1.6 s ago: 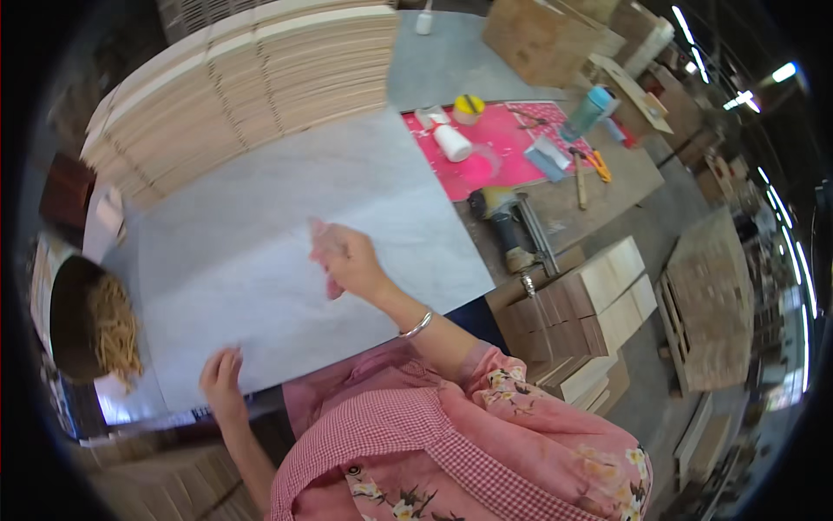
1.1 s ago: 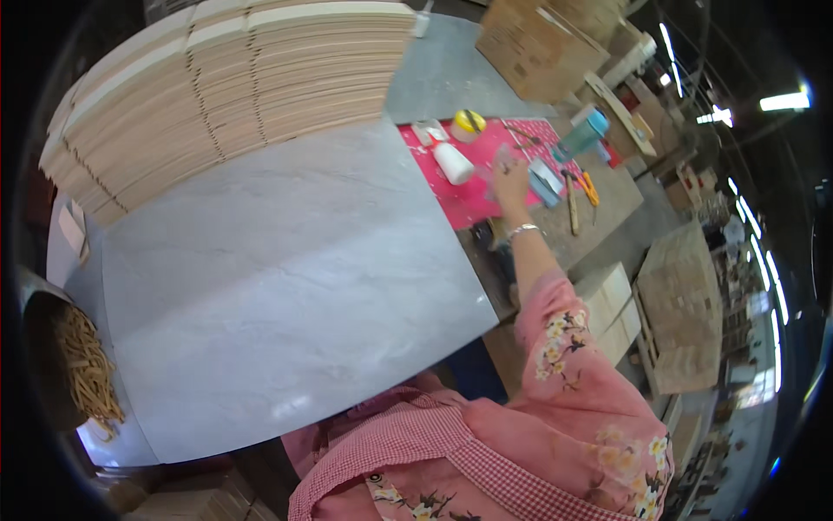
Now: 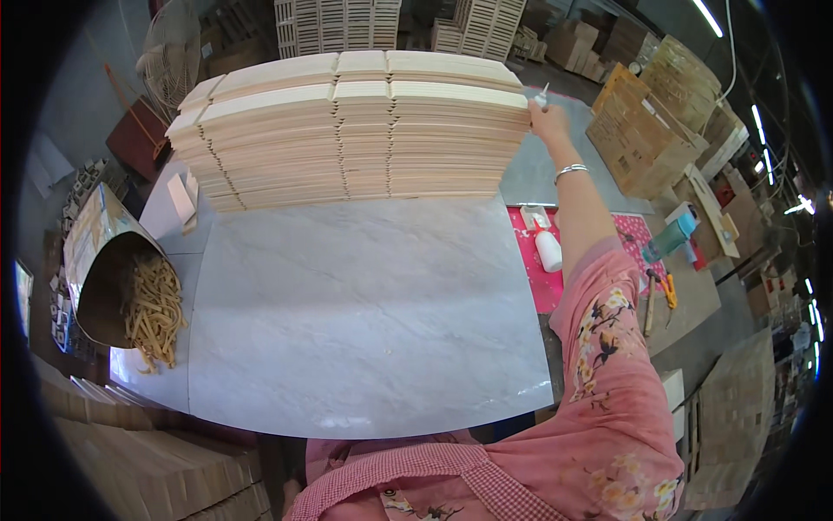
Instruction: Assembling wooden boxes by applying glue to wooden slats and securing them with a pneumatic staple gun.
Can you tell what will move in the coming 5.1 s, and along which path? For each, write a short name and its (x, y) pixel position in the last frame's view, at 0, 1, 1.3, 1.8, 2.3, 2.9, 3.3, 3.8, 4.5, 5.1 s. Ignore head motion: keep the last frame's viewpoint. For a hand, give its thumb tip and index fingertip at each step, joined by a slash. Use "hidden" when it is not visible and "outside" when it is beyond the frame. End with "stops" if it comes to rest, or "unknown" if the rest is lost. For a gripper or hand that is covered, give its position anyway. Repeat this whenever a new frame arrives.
pneumatic staple gun: hidden hidden hidden (576, 334) (604, 318) stops
grooved pale wooden slat: (325, 92) (328, 111) (361, 147) (358, 288) (358, 299) (340, 305) (352, 283) (354, 278) (353, 286) (349, 268)
left hand: (298, 477)/(303, 488) (247, 131)/(274, 162) (281, 148)/(288, 155) (319, 300)/(321, 304) (318, 327)/(316, 323) (245, 323)/(252, 297) (250, 313)/(257, 288) (248, 313)/(256, 289) (236, 316)/(245, 284) (231, 294)/(241, 269)
right hand: (529, 101)/(537, 118) (549, 121)/(543, 145) (570, 188)/(565, 197) (559, 345)/(581, 325) (568, 318)/(587, 295) (490, 308)/(472, 280) (407, 358)/(397, 345) (490, 399)/(490, 395) (487, 292)/(483, 263) (485, 274)/(480, 252)

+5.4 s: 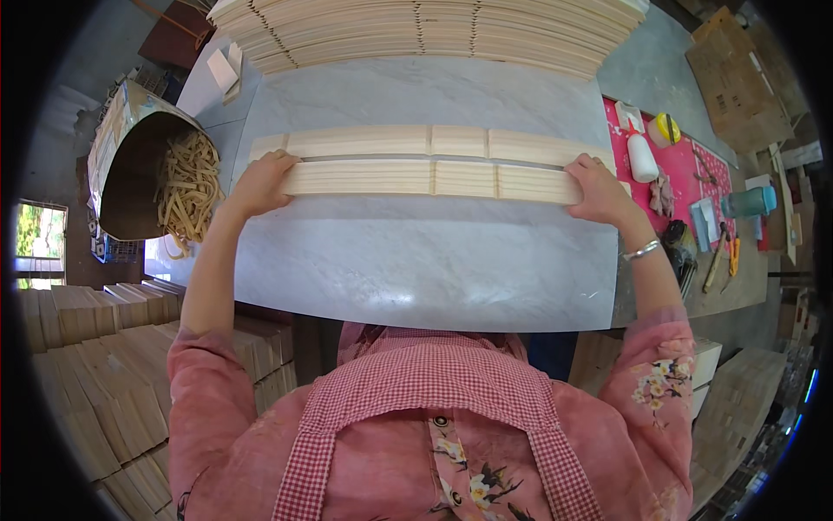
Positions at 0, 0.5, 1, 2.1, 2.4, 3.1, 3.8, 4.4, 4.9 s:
grooved pale wooden slat: (423, 177) (423, 175) (429, 203) (441, 284) (446, 260) (441, 260) (433, 265) stops
grooved pale wooden slat: hidden hidden hidden (442, 225) (442, 225) (442, 225) (438, 228) (442, 208) (442, 208)
left hand: (279, 195)/(294, 166) (283, 193)/(295, 163) (287, 223)/(295, 190) (290, 296)/(277, 266) (286, 264)/(268, 238) (278, 254)/(246, 227) (263, 210)/(250, 197) (275, 175)/(260, 167) (277, 174)/(260, 168)
right hand: (576, 205)/(571, 179) (577, 201)/(572, 173) (574, 234)/(574, 203) (576, 296)/(590, 276) (584, 279)/(598, 262) (618, 262)/(624, 254) (625, 229)/(627, 225) (619, 194)/(624, 197) (622, 194)/(628, 199)

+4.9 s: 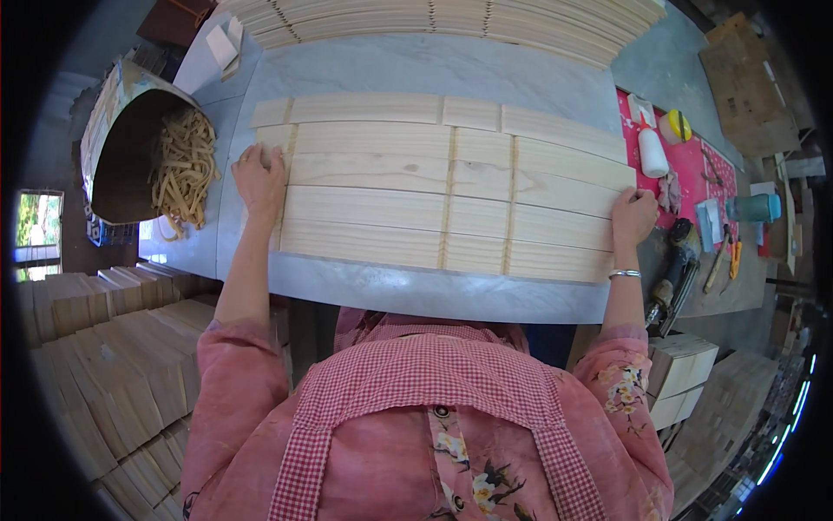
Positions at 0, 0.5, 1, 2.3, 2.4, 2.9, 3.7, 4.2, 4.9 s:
grooved pale wooden slat: (436, 250) (436, 250) (436, 250) (439, 218) (439, 214) (438, 206) stops
grooved pale wooden slat: (437, 109) (437, 109) (447, 112) (453, 82) stops
grooved pale wooden slat: (448, 142) (446, 145) (445, 145) (454, 110) stops
grooved pale wooden slat with knots: (445, 176) (455, 153) (455, 153) (455, 153) (455, 153) (455, 153) (439, 139) (445, 141) (449, 140)
left hand: (275, 152)/(258, 146) (277, 126)/(258, 123) (280, 128)/(263, 122) unknown
right hand: (630, 188)/(636, 193) (623, 163)/(631, 163) (624, 162)/(632, 166) (478, 113)/(491, 91) (476, 105)/(489, 84) (582, 131)/(588, 121) (611, 160)/(615, 161) (620, 167)/(619, 163) (618, 225)/(623, 216)

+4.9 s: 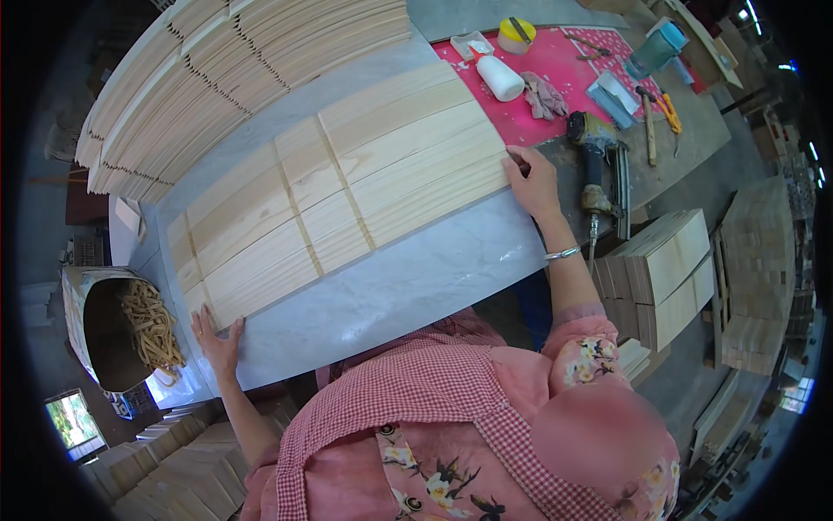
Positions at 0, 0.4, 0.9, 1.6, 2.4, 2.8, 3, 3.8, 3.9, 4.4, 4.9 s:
white glue bottle with red nozzle: (498, 76) (498, 76) (494, 74) (498, 129) (534, 87) (503, 70) (495, 68) (513, 82) (517, 87) (539, 116) (561, 149)
left hand: (238, 321)/(202, 308) (237, 322)/(200, 311) (225, 306)/(197, 295) (482, 110)/(490, 115) (429, 160)/(402, 123) unknown
right hand: (509, 164)/(510, 153) (506, 163)/(508, 149) (496, 88)/(516, 79) (486, 144)/(519, 124) (545, 81)/(550, 83) (513, 58)/(522, 71) (503, 55)/(514, 68) (520, 72)/(532, 80) (525, 76)/(537, 85) (546, 106)/(558, 110) (567, 141)/(580, 140)

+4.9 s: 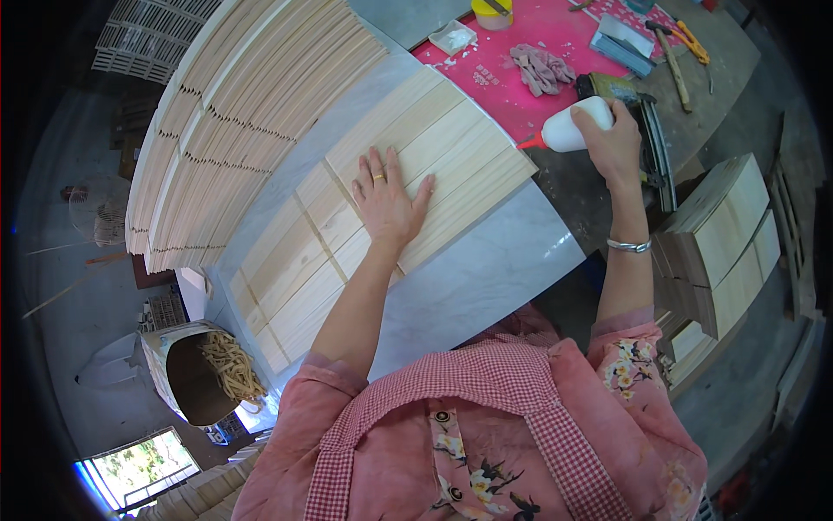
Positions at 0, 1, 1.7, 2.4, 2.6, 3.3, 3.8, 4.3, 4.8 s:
white glue bottle with red nozzle: (574, 125) (407, 143) (372, 154) (449, 249) (441, 238) (322, 176) (365, 234) (402, 278) (276, 261)
right hand: (578, 113)/(596, 106) (411, 126)/(433, 119) (367, 142)/(396, 121) (455, 237)/(472, 213) (439, 220)/(457, 201) (317, 167)/(346, 146) (365, 223)/(386, 200) (405, 264)/(420, 243) (277, 251)/(292, 233)

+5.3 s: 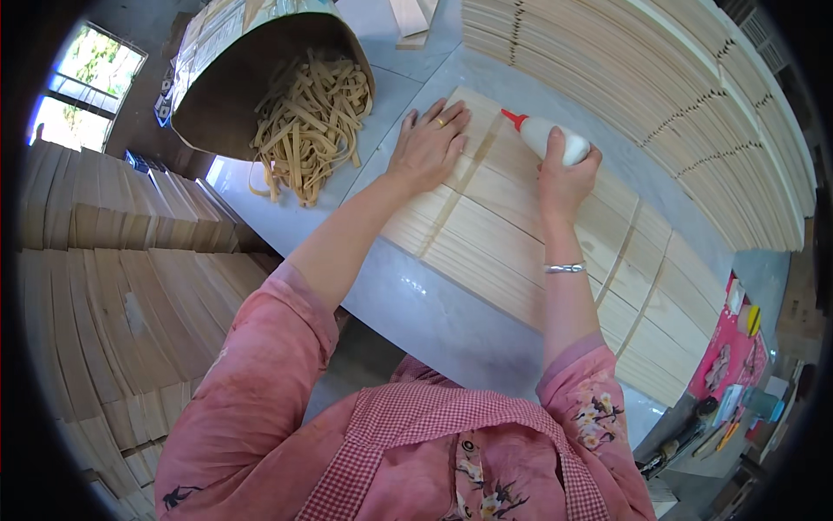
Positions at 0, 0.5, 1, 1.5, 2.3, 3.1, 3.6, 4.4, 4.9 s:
white glue bottle with red nozzle: (552, 139) (523, 204) (485, 265) (575, 313) (731, 325) (730, 337) stops
grooved pale wooden slat: (594, 324) (594, 324) (594, 324) (594, 324) (594, 324) (586, 280) (602, 320) (676, 300) (656, 314)
left hand: (461, 139)/(464, 115) (449, 151)/(454, 123) (441, 162)/(448, 134) (417, 159)/(430, 137) (431, 266)/(447, 215) (478, 224)/(498, 199) (458, 241)/(485, 209) (419, 226)/(411, 221) (458, 252)/(453, 238)
right hand: (556, 133)/(577, 145) (529, 193)/(553, 196) (489, 255)/(519, 246) (579, 317)/(600, 302) (718, 320)/(729, 331) (628, 330)/(646, 318) (624, 350)/(638, 338) (676, 336)/(677, 335) (657, 376)/(658, 354)

